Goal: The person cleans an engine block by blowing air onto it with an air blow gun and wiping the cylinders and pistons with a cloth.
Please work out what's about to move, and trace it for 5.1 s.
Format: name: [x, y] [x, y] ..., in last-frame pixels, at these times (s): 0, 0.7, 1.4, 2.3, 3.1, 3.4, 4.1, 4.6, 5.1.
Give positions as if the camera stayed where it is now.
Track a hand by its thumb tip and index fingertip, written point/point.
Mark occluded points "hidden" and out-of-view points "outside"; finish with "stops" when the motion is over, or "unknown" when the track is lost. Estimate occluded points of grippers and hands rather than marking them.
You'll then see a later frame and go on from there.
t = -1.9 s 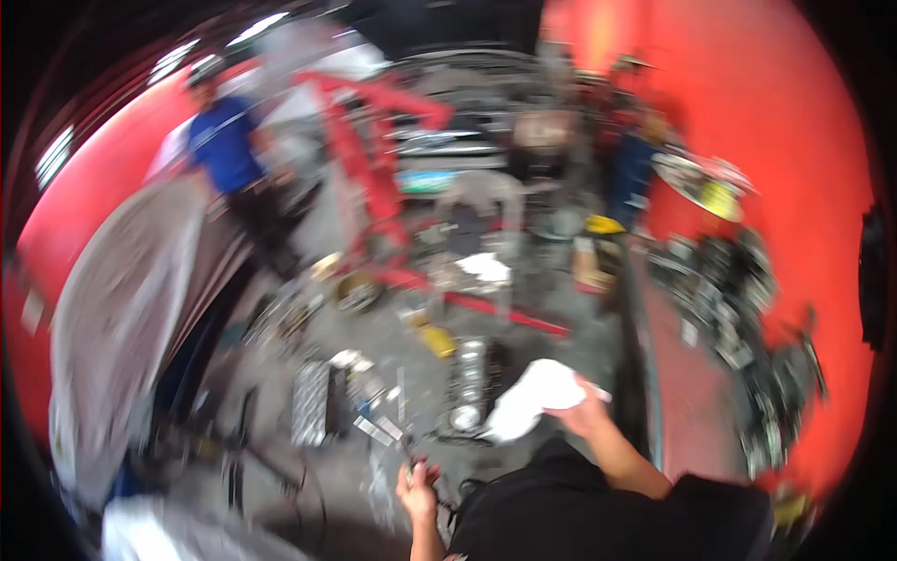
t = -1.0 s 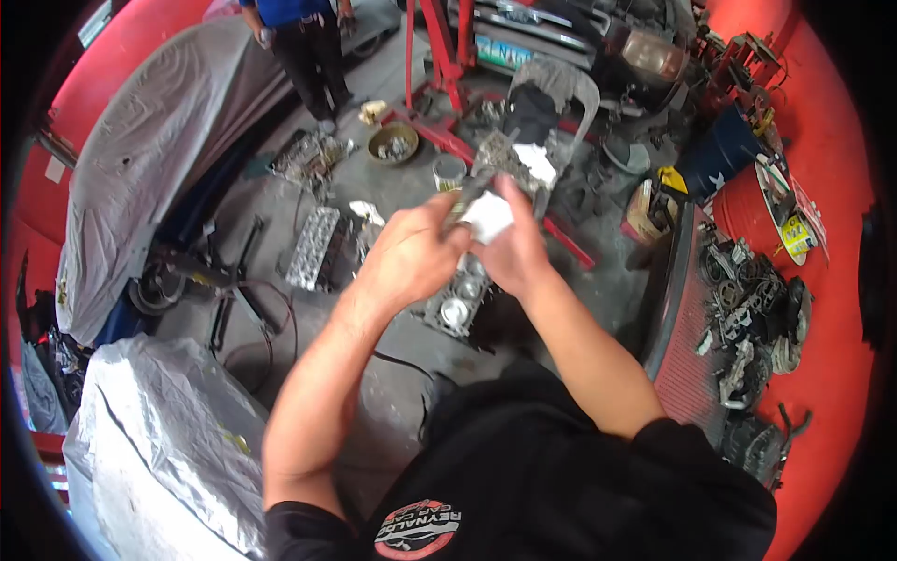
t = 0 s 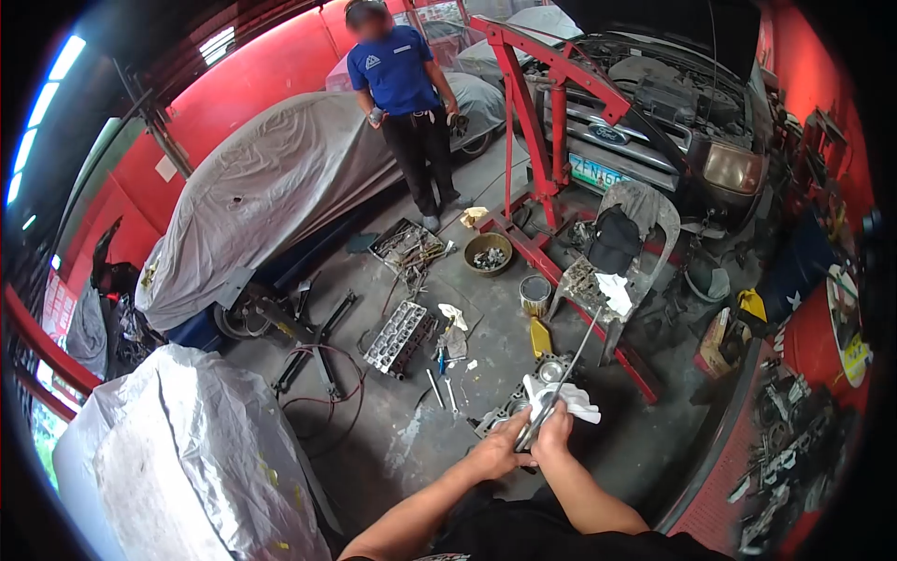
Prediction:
air blow gun: [547, 404] [462, 462] [489, 436] [495, 416] [450, 464] [445, 459] [488, 426] [487, 400] [487, 408]
white cloth: [561, 400] [543, 432] [558, 506] [540, 471] [533, 414] [523, 420] [557, 464] [578, 462] [574, 457]
left hand: [533, 462]/[528, 408] [452, 455]/[466, 434] [480, 459]/[479, 446] [491, 425]/[488, 427] [449, 479]/[448, 477] [445, 474]/[444, 472] [489, 436]/[485, 444] [489, 405]/[483, 416] [488, 415]/[483, 427]
right hand: [559, 398]/[544, 396] [535, 438]/[538, 434] [568, 516]/[569, 509] [543, 481]/[546, 480] [521, 425]/[523, 426] [514, 419]/[516, 419] [566, 464]/[564, 464] [585, 462]/[581, 460] [579, 457]/[578, 454]

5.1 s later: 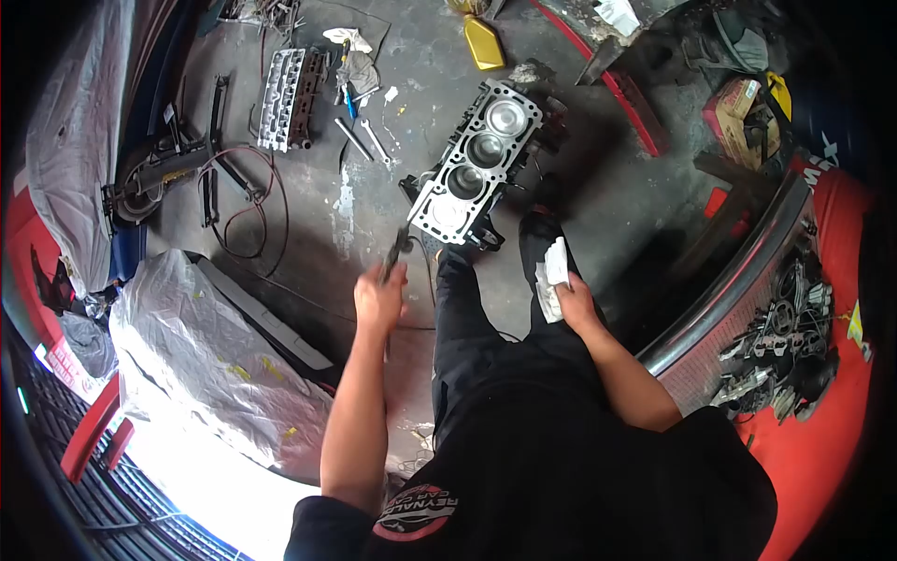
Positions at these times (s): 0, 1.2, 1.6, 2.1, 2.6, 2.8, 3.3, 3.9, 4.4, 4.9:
air blow gun: [399, 244] [391, 257] [411, 293] [392, 333] [415, 322] [428, 308] [427, 283] [417, 319] [416, 317] [449, 274]
white cloth: [552, 278] [534, 294] [508, 217] [431, 195] [470, 355] [484, 350] [501, 326] [462, 192] [471, 357] [514, 307]
left hand: [402, 262]/[402, 279] [393, 274]/[389, 286] [414, 316]/[408, 323] [392, 361]/[389, 356] [417, 344]/[412, 341] [430, 331]/[424, 333] [427, 303]/[421, 308] [418, 350]/[418, 355] [415, 345]/[411, 345] [450, 299]/[443, 306]
right hand: [558, 283]/[557, 270] [529, 325]/[536, 304] [516, 236]/[522, 224] [438, 218]/[431, 206] [492, 355]/[486, 351] [498, 362]/[498, 354] [515, 345]/[511, 333] [477, 227]/[473, 212] [477, 364]/[473, 360] [533, 318]/[525, 311]

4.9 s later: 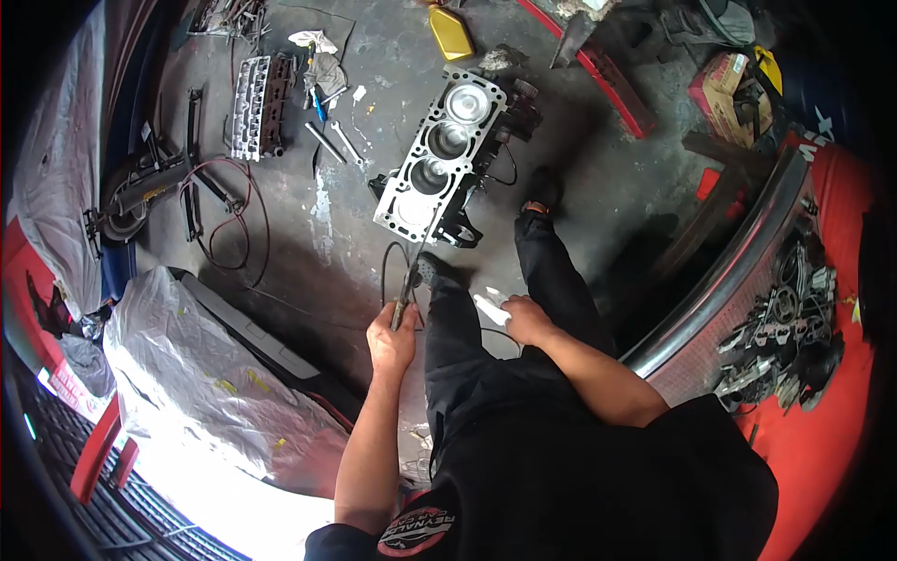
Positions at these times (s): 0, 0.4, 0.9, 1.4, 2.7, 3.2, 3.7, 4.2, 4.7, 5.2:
air blow gun: [411, 280] [414, 246] [396, 312] [337, 361] [366, 217] [360, 298] [356, 292] [347, 265] [392, 319] [395, 294]
white cloth: [491, 309] [518, 299] [511, 154] [427, 198] [512, 296] [489, 318] [489, 319] [499, 314] [489, 318] [487, 316]
left hand: [413, 307]/[407, 315] [418, 267]/[416, 286] [402, 340]/[403, 348] [345, 381]/[347, 379] [367, 235]/[365, 251] [365, 320]/[370, 333] [359, 312]/[364, 324] [350, 283]/[350, 293] [398, 345]/[393, 349] [396, 315]/[390, 324]
right hand: [511, 320]/[503, 312] [533, 312]/[525, 298] [505, 184]/[512, 162] [428, 230]/[418, 217] [526, 314]/[519, 297] [501, 326]/[495, 311] [501, 329]/[495, 313] [514, 323]/[507, 308] [501, 326]/[495, 313] [500, 325]/[496, 313]

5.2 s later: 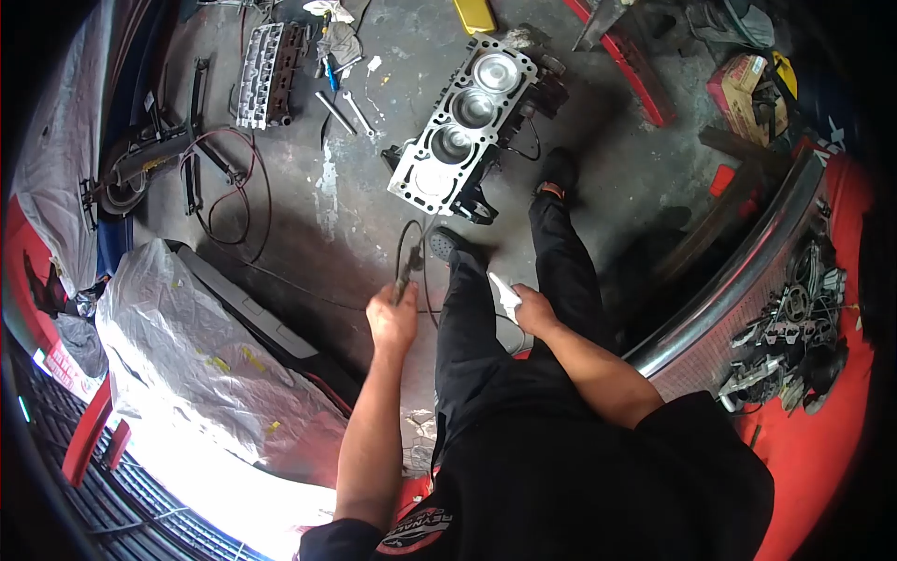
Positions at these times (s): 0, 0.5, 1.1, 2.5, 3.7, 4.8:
air blow gun: [412, 262] [387, 234] [392, 180] [451, 248] [472, 175] [420, 134]
white cloth: [505, 295] [520, 284] [530, 274] [573, 267] [608, 185] [598, 208]
left hand: [413, 285]/[405, 295] [392, 270]/[391, 281] [392, 202]/[394, 219] [457, 273]/[449, 282] [485, 202]/[478, 223] [424, 151]/[416, 168]
right hand: [518, 304]/[514, 292] [534, 294]/[526, 277] [546, 285]/[538, 269] [587, 279]/[576, 261] [628, 193]/[611, 176] [613, 219]/[601, 198]

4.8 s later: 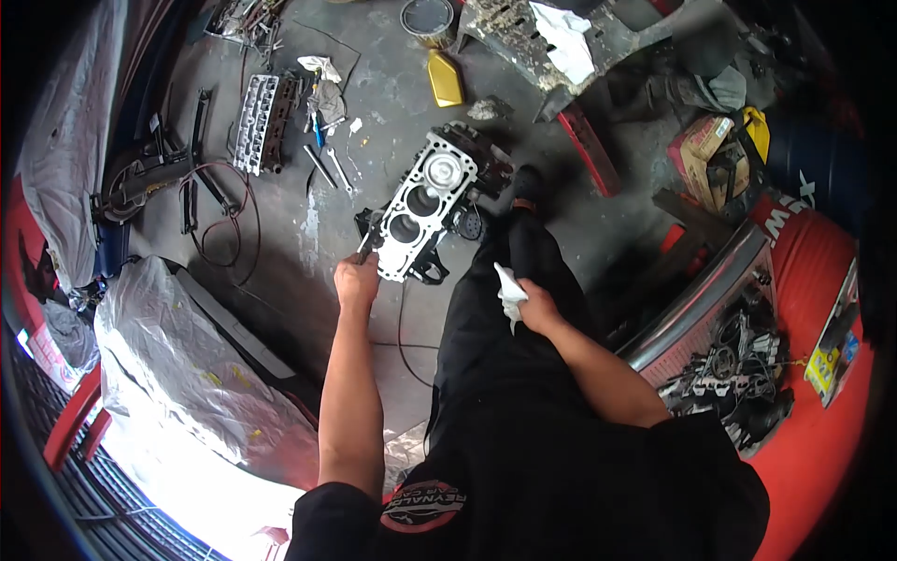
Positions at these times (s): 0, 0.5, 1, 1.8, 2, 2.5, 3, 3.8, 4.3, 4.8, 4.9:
air blow gun: [371, 237] [384, 249] [384, 217] [384, 198] [390, 224] [423, 252] [421, 239] [443, 221] [448, 266] [444, 296] [441, 256]
white cloth: [509, 292] [511, 292] [515, 287] [517, 286] [518, 286] [516, 287] [512, 273] [553, 202] [422, 128] [535, 260] [535, 265]
left hand: [373, 254]/[368, 261] [396, 254]/[394, 269] [386, 241]/[386, 251] [386, 215]/[383, 228] [394, 244]/[391, 256] [423, 274]/[416, 285] [423, 258]/[412, 266] [448, 241]/[442, 257] [462, 297]/[458, 297] [454, 322]/[447, 318] [449, 289]/[441, 289]
right hand: [520, 301]/[514, 283] [522, 299]/[516, 281] [525, 294]/[518, 278] [528, 294]/[523, 279] [529, 293]/[525, 277] [525, 292]/[517, 275] [523, 280]/[516, 261] [567, 208]/[558, 193] [455, 145]/[428, 130] [544, 248]/[539, 246] [549, 246]/[540, 243]

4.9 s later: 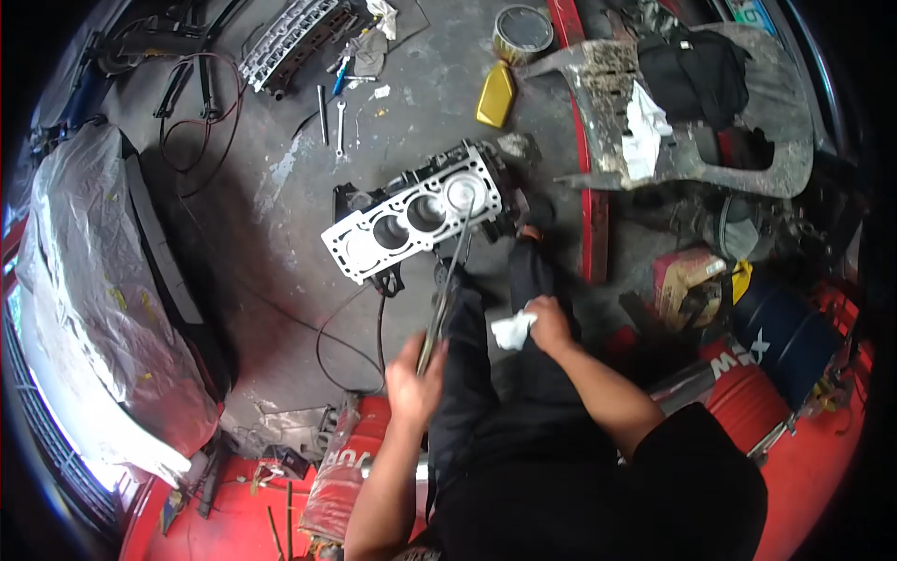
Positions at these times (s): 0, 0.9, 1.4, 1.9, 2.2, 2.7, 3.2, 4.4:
air blow gun: [443, 302] [479, 164] [502, 264] [489, 236] [505, 237] [472, 271] [461, 267] [366, 349]
white cloth: [512, 331] [581, 278] [585, 276] [579, 283] [593, 288] [533, 171] [517, 207] [381, 232]
left hand: [439, 343]/[427, 336] [477, 190]/[460, 201] [504, 299]/[486, 309] [490, 257]/[467, 264] [509, 257]/[483, 261] [479, 309]/[466, 313] [461, 304]/[449, 310] [374, 377]/[369, 374]
right hand: [533, 319]/[525, 312] [595, 302]/[593, 287] [597, 298]/[597, 285] [593, 307]/[591, 298] [603, 308]/[604, 289] [544, 195]/[537, 175] [519, 220]/[519, 201] [388, 237]/[385, 225]

